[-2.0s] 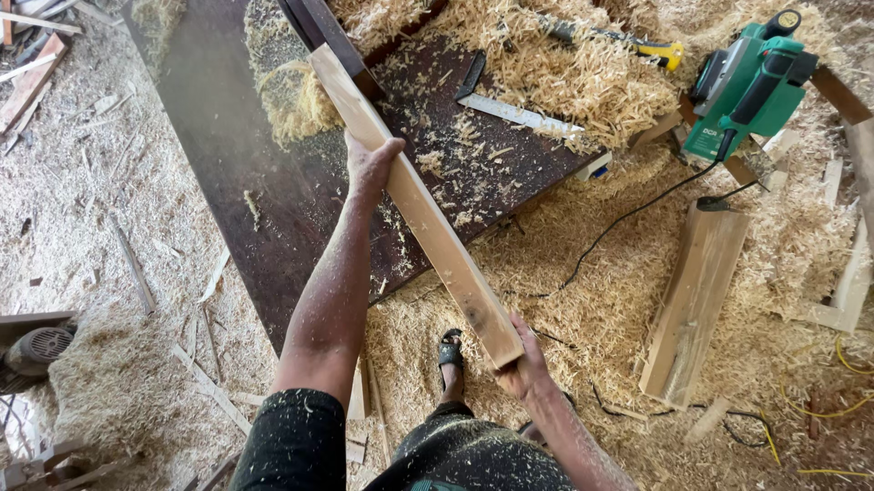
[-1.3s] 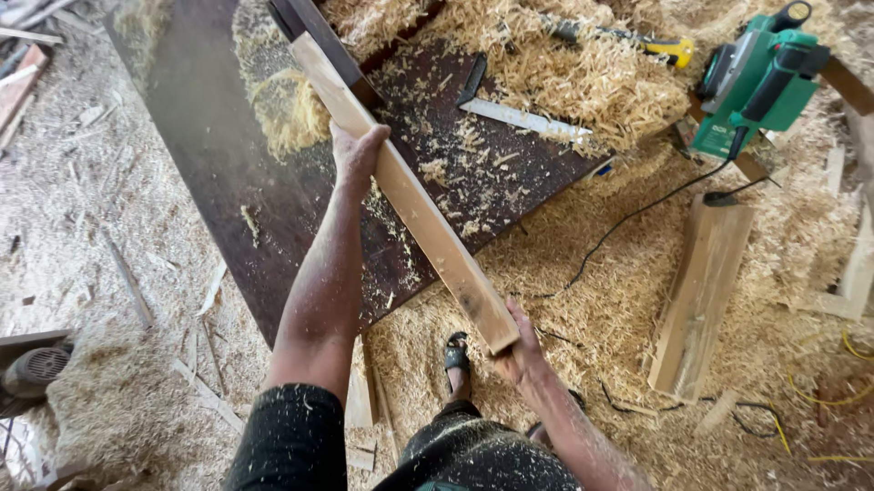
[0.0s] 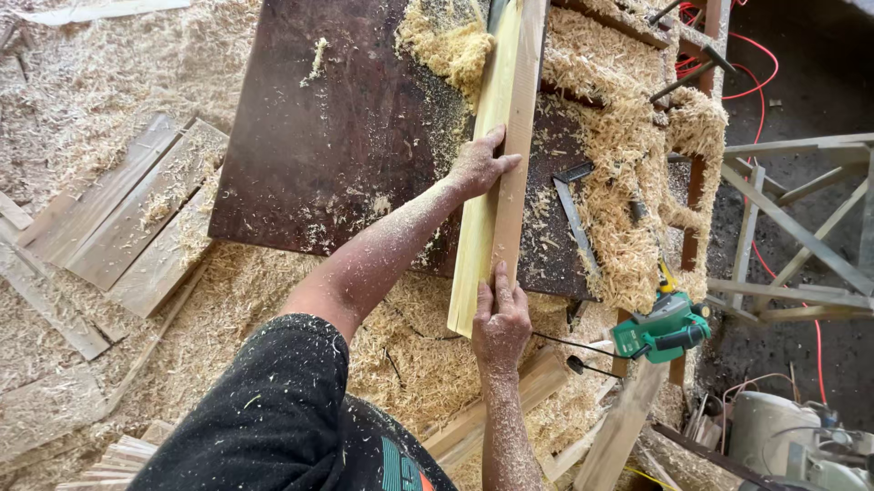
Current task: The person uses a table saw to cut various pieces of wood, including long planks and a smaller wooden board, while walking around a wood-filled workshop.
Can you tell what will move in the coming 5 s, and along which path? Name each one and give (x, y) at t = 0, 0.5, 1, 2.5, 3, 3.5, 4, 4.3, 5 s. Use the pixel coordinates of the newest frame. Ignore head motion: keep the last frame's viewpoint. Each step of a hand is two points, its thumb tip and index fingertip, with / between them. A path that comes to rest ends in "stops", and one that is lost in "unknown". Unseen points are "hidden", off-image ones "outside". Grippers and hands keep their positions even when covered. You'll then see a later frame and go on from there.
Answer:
thick pale wooden plank: (498, 164) (502, 152) (498, 141) (487, 80) (491, 73) (501, 66) (507, 61) (511, 71) (507, 69)
left hand: (516, 158)/(506, 131) (524, 133)/(511, 105) (491, 274)/(499, 254) (502, 201)/(500, 167) (390, 132)/(392, 105) (274, 94)/(261, 114) (271, 103)/(265, 117) (275, 95)/(268, 113) (269, 82)/(267, 99)
right hand: (487, 283)/(504, 264) (494, 256)/(511, 237) (502, 232)/(515, 217) (510, 142)/(516, 141) (516, 109)/(521, 100) (521, 91)/(527, 80) (529, 82)/(534, 75) (532, 67)/(539, 61) (532, 32)/(537, 27)

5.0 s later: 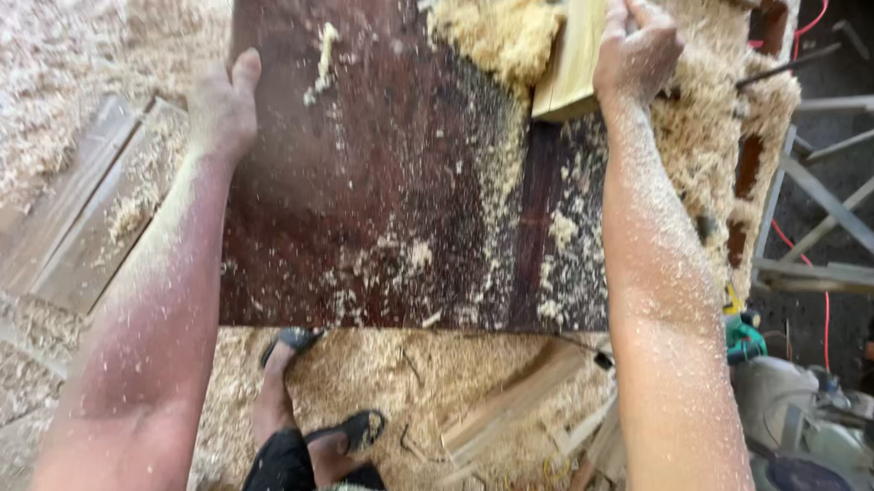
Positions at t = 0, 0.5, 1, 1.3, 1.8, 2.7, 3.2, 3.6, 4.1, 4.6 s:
thick pale wooden plank: (579, 49) (580, 41) (588, 20) (586, 10) outside outside outside outside (452, 64) (430, 299)
left hand: (249, 52)/(244, 72) (250, 60)/(248, 91) (242, 51)/(244, 78) (243, 52)/(240, 63) (242, 50)/(233, 58) outside outside outside (339, 71)/(290, 52) (346, 435)/(332, 402)
right hand: (626, 2)/outside outside outside outside outside outside outside outside (439, 213)/(482, 178) outside/(486, 488)

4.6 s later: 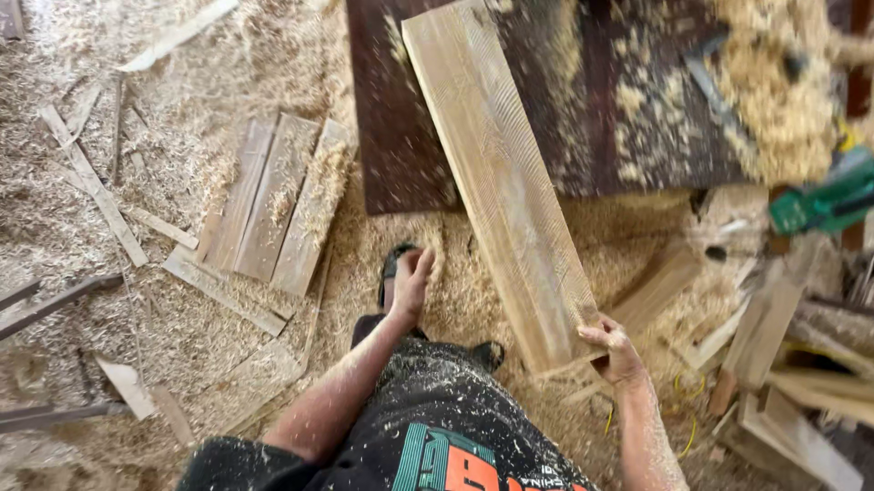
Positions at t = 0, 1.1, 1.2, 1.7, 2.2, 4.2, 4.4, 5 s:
thick pale wooden plank: (500, 191) outside (589, 478) (642, 366) stops
long wooden plank with angled end: (314, 207) (314, 207) (314, 207) (314, 207) (314, 207) (353, 265) (337, 230) (361, 374)
left hand: (426, 248)/(418, 248) (592, 417)/(580, 417) (607, 409)/(596, 408) (449, 395)/(444, 395) (355, 348)/(330, 331) (307, 330)/(306, 338) (298, 293)/(276, 299) (352, 431)/(351, 394)
right hand: (583, 332)/(577, 310) outside outside (499, 485)/(515, 474) (524, 360)/(531, 351) (426, 277)/(397, 260) (409, 274)/(409, 230) (442, 395)/(457, 352)

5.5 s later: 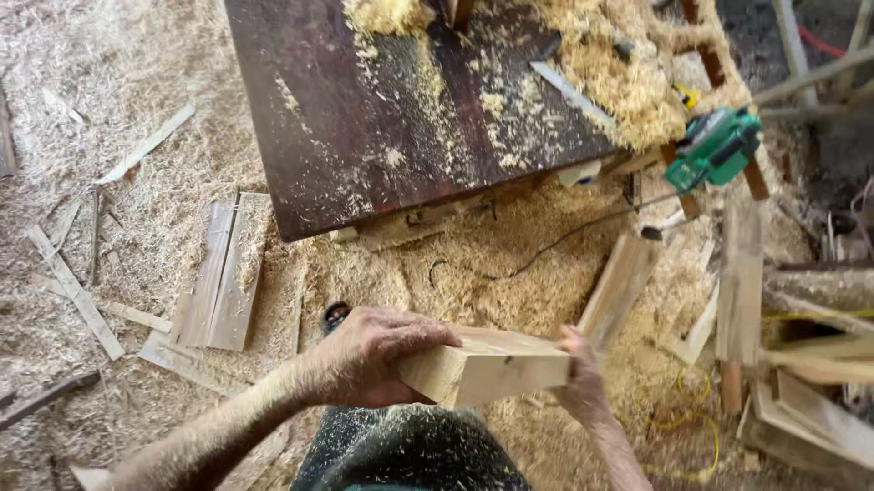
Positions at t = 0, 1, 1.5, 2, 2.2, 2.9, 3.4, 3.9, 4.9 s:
long wooden plank with angled end: (485, 366) (522, 193) (512, 194) (511, 205) (493, 239) (389, 208) (406, 200) (414, 194) (410, 181)
metal try square with black handle: (563, 85) (563, 85) (563, 85) (563, 85) (563, 85) (563, 85) (547, 128) outside (598, 40)
left hand: (429, 392)/(453, 337) (387, 40)/(380, 21) (390, 163)/(392, 135) (421, 171)/(387, 145) (477, 167)/(416, 167) (336, 121)/(283, 135) (355, 114)/(286, 122) (360, 110)/(289, 117) (361, 100)/(291, 106)
right hand: (532, 374)/(548, 344) (525, 246)/(573, 220) (528, 248)/(570, 218) (517, 238)/(556, 202) (500, 259)/(525, 214) (539, 96)/(543, 101) (549, 123)/(555, 125) outside (601, 32)/(605, 30)

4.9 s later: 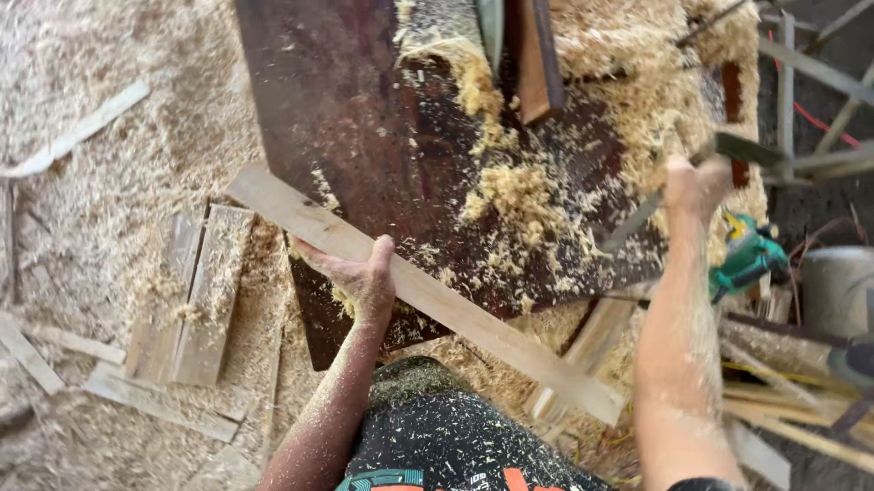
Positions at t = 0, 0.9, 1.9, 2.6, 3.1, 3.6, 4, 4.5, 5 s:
long wooden plank with angled end: (423, 293) (393, 294) (510, 363) (529, 329) (515, 314) (495, 318) (487, 305) (493, 295) (511, 273)
metal try square with black handle: (669, 188) (607, 198) stops
left hand: (383, 238)/(288, 237) (368, 250)/(279, 252) (508, 283)/(447, 234) (559, 207)/(518, 152) (537, 175)/(498, 125) (500, 164)/(480, 142) (492, 154)/(470, 138) (506, 150)/(490, 135) (495, 128)/(482, 110)
right hand: (668, 164)/(672, 161) (417, 268)/(407, 209) (576, 464)/(553, 446) (552, 441)/(536, 429) (542, 438)/(525, 424) (527, 437)/(508, 425) (519, 432)/(500, 422) (521, 424)/(499, 414) (571, 423)/(530, 400)

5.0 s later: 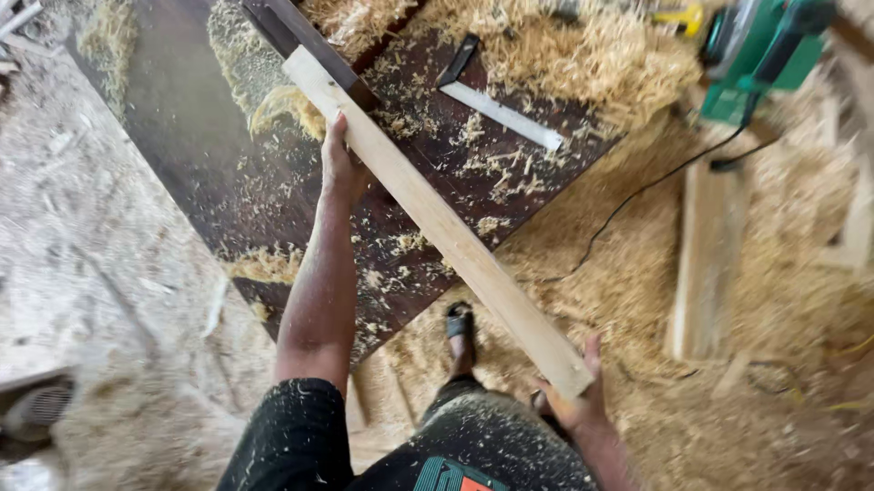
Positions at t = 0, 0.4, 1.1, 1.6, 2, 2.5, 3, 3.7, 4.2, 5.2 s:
long wooden plank with angled end: (437, 221) (440, 201) (427, 171) (429, 169) (424, 168) (416, 162) (408, 157) (402, 150) (398, 148) (383, 126)
left hand: (337, 116)/(344, 110) (399, 121)/(366, 112) (398, 110)/(363, 105) (393, 103)/(358, 100) (391, 95)/(355, 90) (440, 155)/(393, 140) (435, 153)/(394, 137) (426, 143)/(386, 129) (416, 136)/(379, 125) (403, 110)/(366, 101)
right hand: (595, 342)/(552, 337) (528, 337)/(533, 305) (544, 310)/(542, 283) (540, 298)/(538, 273) (529, 291)/(528, 267) (531, 282)/(531, 255) (528, 276)/(529, 251) (517, 269)/(519, 243) (508, 263)/(511, 238) (485, 235)/(488, 212)

